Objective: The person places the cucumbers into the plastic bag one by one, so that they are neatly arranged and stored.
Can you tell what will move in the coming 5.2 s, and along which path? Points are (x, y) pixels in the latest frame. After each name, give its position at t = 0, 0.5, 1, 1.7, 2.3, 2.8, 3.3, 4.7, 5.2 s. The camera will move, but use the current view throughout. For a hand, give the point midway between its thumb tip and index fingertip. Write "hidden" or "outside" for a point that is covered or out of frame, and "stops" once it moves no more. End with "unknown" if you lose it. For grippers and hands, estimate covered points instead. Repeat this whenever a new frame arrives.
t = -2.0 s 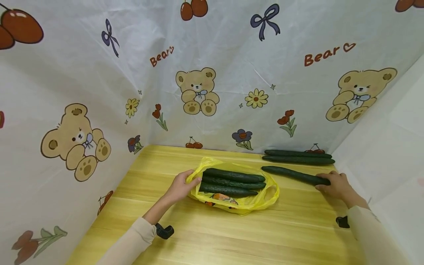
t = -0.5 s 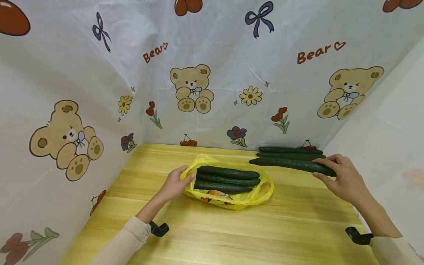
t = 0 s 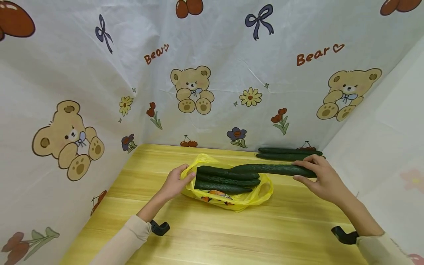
dark green cucumber: (272, 169) (239, 182) (226, 187) (221, 187) (225, 194) stops
dark green cucumber: (287, 157) (287, 157) (287, 157) (287, 157) (287, 157) (287, 157) (287, 157) (294, 162) (294, 166)
right hand: (297, 172) (262, 182) (244, 186) (240, 187) (245, 191) (259, 184) (279, 172) (302, 162) (304, 167)

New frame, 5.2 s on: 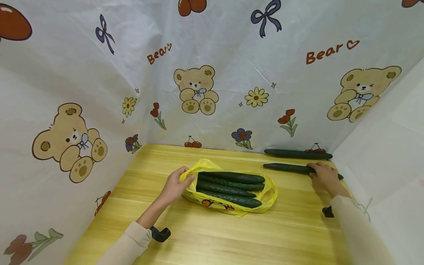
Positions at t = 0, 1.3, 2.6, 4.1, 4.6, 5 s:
dark green cucumber: (302, 170) (294, 179) (226, 180) (231, 182) stops
right hand: (312, 170) (319, 184) (239, 177) (269, 159) (293, 154) (303, 155)

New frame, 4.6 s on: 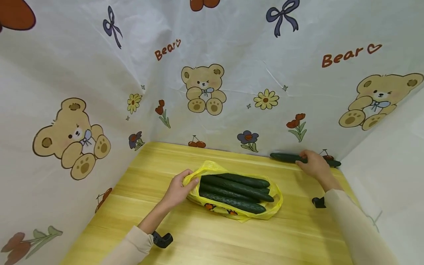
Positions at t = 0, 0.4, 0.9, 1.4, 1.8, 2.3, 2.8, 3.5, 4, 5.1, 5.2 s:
dark green cucumber: (305, 160) (305, 159) (307, 171) (308, 175) (314, 178) (315, 186) (306, 190) (265, 192) (243, 196) (231, 195) (230, 195)
right hand: (301, 159) (311, 160) (315, 170) (321, 177) (323, 181) (323, 189) (323, 195) (287, 197) (251, 190) (238, 193) (243, 193)

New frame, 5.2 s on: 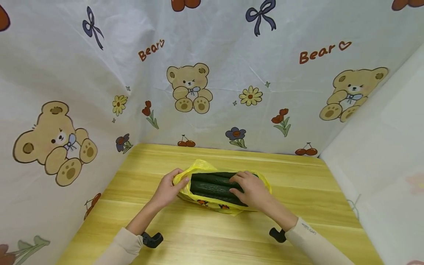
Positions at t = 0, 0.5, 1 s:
left hand: (190, 179) (165, 179) (168, 174)
right hand: (233, 188) (289, 182) (275, 196)

